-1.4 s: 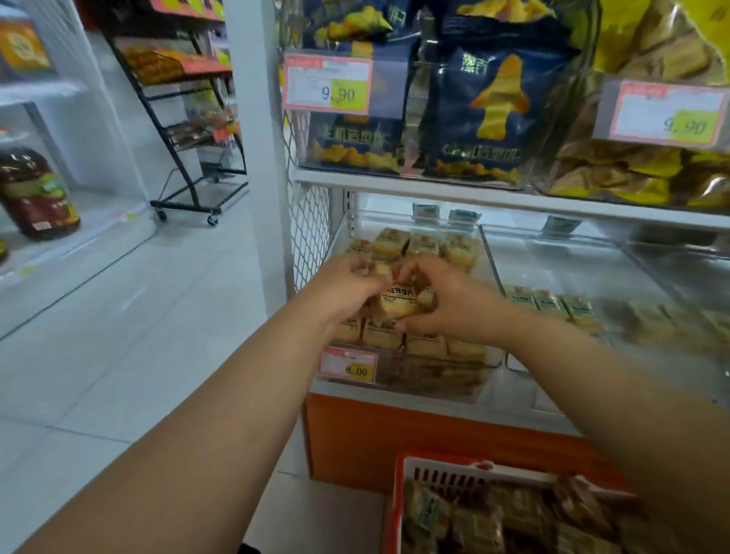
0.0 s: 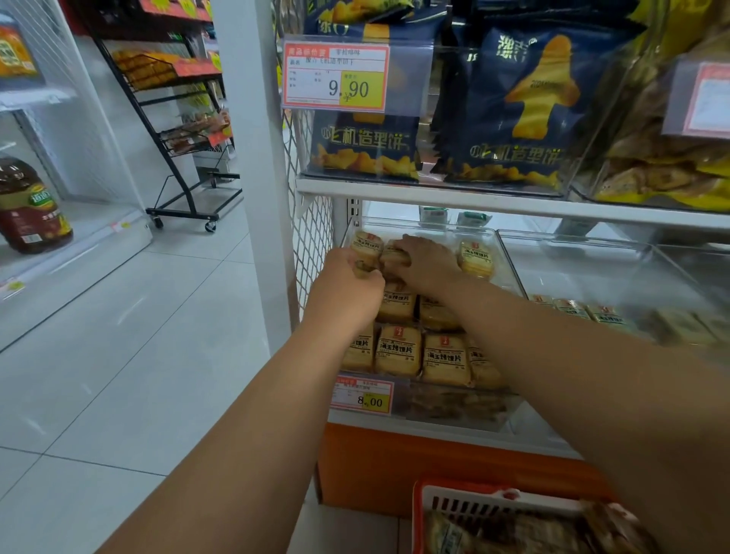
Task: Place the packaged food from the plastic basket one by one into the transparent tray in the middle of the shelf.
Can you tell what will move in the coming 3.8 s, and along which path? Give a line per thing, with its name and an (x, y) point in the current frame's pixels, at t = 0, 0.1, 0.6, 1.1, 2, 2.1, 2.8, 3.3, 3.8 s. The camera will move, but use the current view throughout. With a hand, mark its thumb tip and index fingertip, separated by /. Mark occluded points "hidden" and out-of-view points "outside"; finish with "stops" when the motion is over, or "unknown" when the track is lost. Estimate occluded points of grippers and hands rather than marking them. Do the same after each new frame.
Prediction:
wrapped toast pack with red logo: hidden hidden hidden hidden outside outside (611, 517) (523, 300) (491, 295)
left hand: (373, 267)/(361, 252) (374, 269)/(368, 263) (394, 285)/(387, 263) outside outside/(524, 544) outside/(528, 538) outside/(654, 465) (535, 334)/(531, 270) (504, 317)/(483, 274)
right hand: (387, 262)/(393, 245) (392, 260)/(392, 241) (425, 318)/(419, 298) outside outside outside (613, 488)/(606, 484) (660, 383)/(650, 358) (607, 430)/(602, 385)

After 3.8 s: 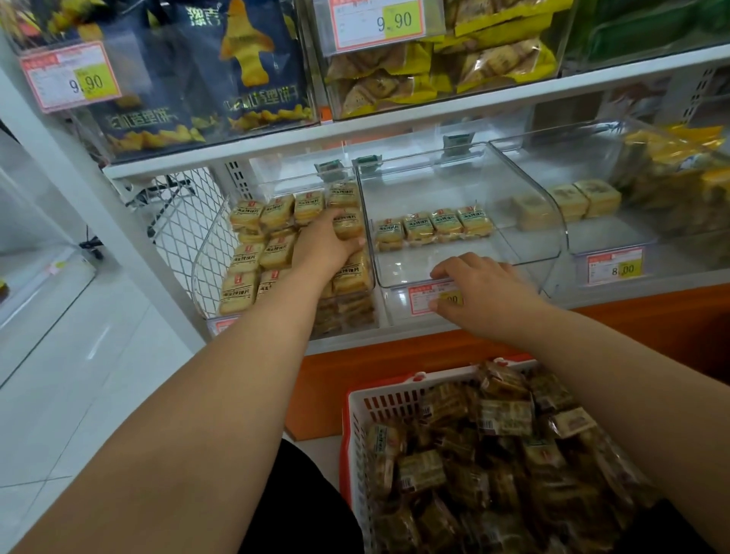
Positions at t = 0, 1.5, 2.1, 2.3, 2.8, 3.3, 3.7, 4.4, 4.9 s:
wrapped toast pack with red logo: hidden hidden (440, 370) (431, 364) (402, 291) (300, 230) (311, 232) (295, 226) (311, 233)
left hand: (364, 238)/(343, 207) (447, 417)/(453, 382) (424, 361)/(434, 328) (419, 372)/(434, 315) (382, 322)/(401, 269) (308, 242)/(291, 222) (321, 249)/(306, 228) (301, 237)/(287, 218) (306, 245)/(302, 228)
right hand: (427, 296)/(429, 266) (500, 403)/(494, 378) (448, 390)/(466, 350) (442, 365)/(445, 352) (413, 248)/(403, 270) (420, 285)/(422, 274) (418, 289)/(421, 277) (414, 290)/(415, 270) (413, 299)/(416, 276)

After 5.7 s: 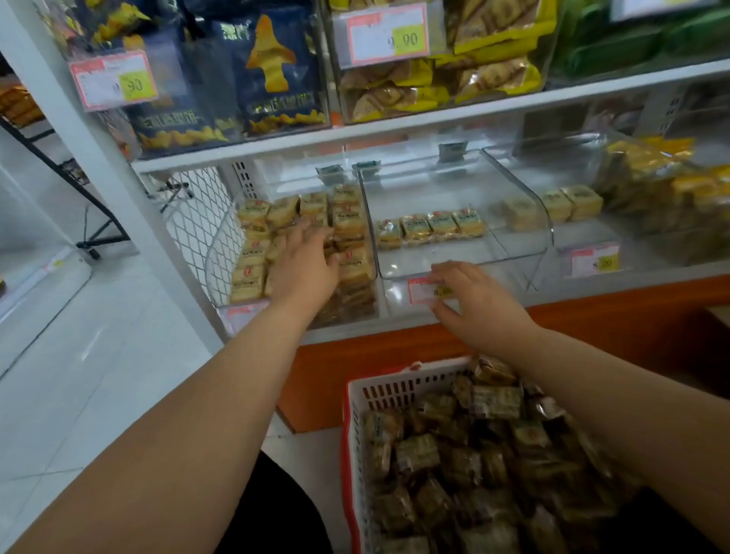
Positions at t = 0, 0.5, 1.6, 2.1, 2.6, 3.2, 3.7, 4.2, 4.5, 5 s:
wrapped toast pack with red logo: hidden (501, 371) (469, 329) (408, 279) (337, 249) (270, 223) (282, 230) (280, 232) stops
left hand: (335, 254)/(330, 227) (475, 386)/(468, 367) (459, 369)/(452, 375) (421, 327)/(376, 269) (354, 280)/(342, 225) (281, 232)/(272, 205) (288, 237)/(283, 219) (290, 250)/(281, 220) (349, 266)/(352, 239) (462, 371)/(465, 358)
right hand: (429, 299)/(423, 274) (523, 372)/(527, 377) (467, 321)/(459, 319) (411, 288)/(420, 259) (338, 256)/(341, 266) (354, 258)/(348, 252) (352, 259)/(348, 252) (350, 257)/(344, 251) (430, 311)/(418, 297) (545, 363)/(545, 345)

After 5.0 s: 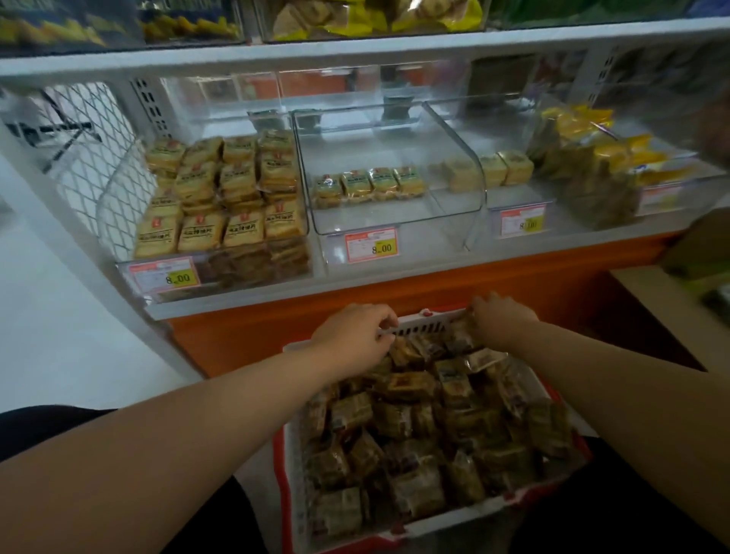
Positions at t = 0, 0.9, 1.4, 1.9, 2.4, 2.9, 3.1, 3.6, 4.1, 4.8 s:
wrapped toast pack with red logo: (461, 335) (414, 308) (351, 279) (234, 214) (129, 154) (167, 179) (155, 185) stops
wrapped toast pack with red logo: hidden hidden hidden hidden hidden hidden hidden hidden (400, 353) (375, 347)
left hand: (396, 331)/(399, 318) (432, 351)/(406, 271) (363, 315)/(339, 228) (260, 254)/(203, 169) (125, 202)/(88, 165) (143, 208)/(140, 162) (150, 210)/(156, 180) (165, 213)/(167, 186) (346, 342)/(357, 312) (358, 335)/(361, 345)
right hand: (474, 322)/(475, 305) (424, 287)/(389, 294) (354, 271)/(349, 276) (209, 254)/(229, 201) (119, 175)/(140, 136) (152, 205)/(151, 169) (164, 193)/(174, 150) (193, 192)/(197, 172) (402, 333)/(402, 326) (383, 347)/(379, 350)

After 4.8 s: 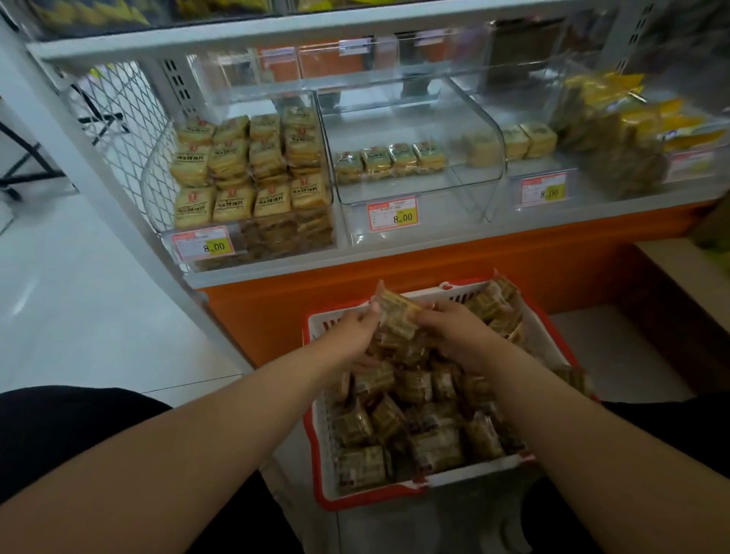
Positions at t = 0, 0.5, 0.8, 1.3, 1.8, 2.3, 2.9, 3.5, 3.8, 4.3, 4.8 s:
wrapped toast pack with red logo: (397, 313) (381, 295) (371, 275) (328, 208) (301, 164) (306, 178) stops
wrapped toast pack with red logo: hidden hidden hidden hidden hidden hidden hidden hidden hidden (417, 290) (374, 277)
left hand: (381, 300)/(383, 312) (364, 319)/(386, 281) (379, 303)/(345, 221) (365, 245)/(303, 158) (322, 193)/(304, 143) (316, 193)/(317, 157) (381, 243)/(387, 226) (436, 306)/(442, 302) (430, 299)/(435, 293) (416, 317)/(413, 293) (364, 315)/(376, 262)
right hand: (404, 313)/(401, 316) (394, 287)/(386, 283) (382, 278)/(386, 259) (338, 208)/(341, 214) (395, 205)/(402, 185) (401, 231)/(397, 203) (444, 254)/(442, 231) (481, 327)/(482, 315) (476, 358)/(469, 316) (437, 315)/(421, 277) (388, 291)/(382, 254)

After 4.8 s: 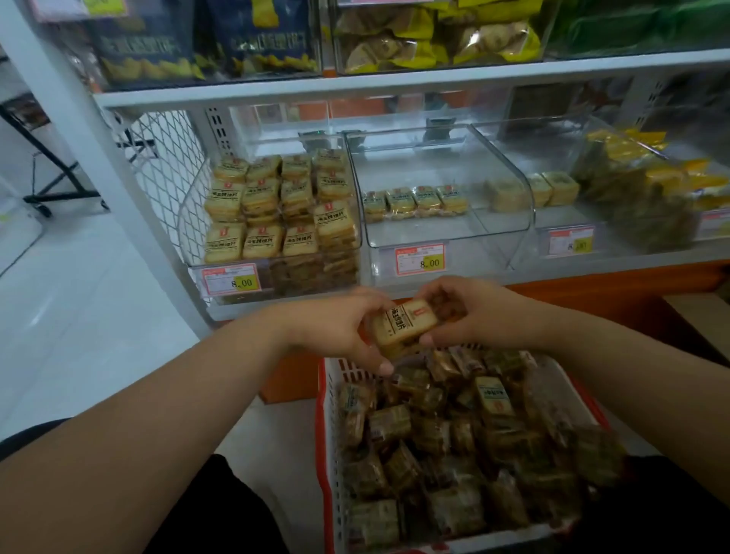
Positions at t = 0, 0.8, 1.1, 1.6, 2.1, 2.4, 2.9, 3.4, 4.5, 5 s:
wrapped toast pack with red logo: (404, 326) (304, 210) (288, 229) (299, 223) stops
wrapped toast pack with green label: hidden hidden hidden hidden hidden hidden hidden (433, 348) (412, 244) (453, 200)
left hand: (393, 365)/(404, 308) (307, 238)/(306, 194) (297, 246)/(288, 212) (317, 244)/(296, 207) (348, 262)/(339, 215) (450, 412)/(446, 380) (459, 432)/(457, 405) (430, 352)/(435, 335) (429, 271)/(397, 196) (475, 217)/(446, 174)
right hand: (418, 341)/(411, 302) (367, 222)/(368, 203) (392, 235)/(394, 214) (389, 259)/(387, 233) (431, 301)/(423, 283) (478, 410)/(472, 399) (482, 451)/(485, 451) (461, 384)/(445, 364) (415, 242)/(421, 251) (510, 179)/(521, 170)

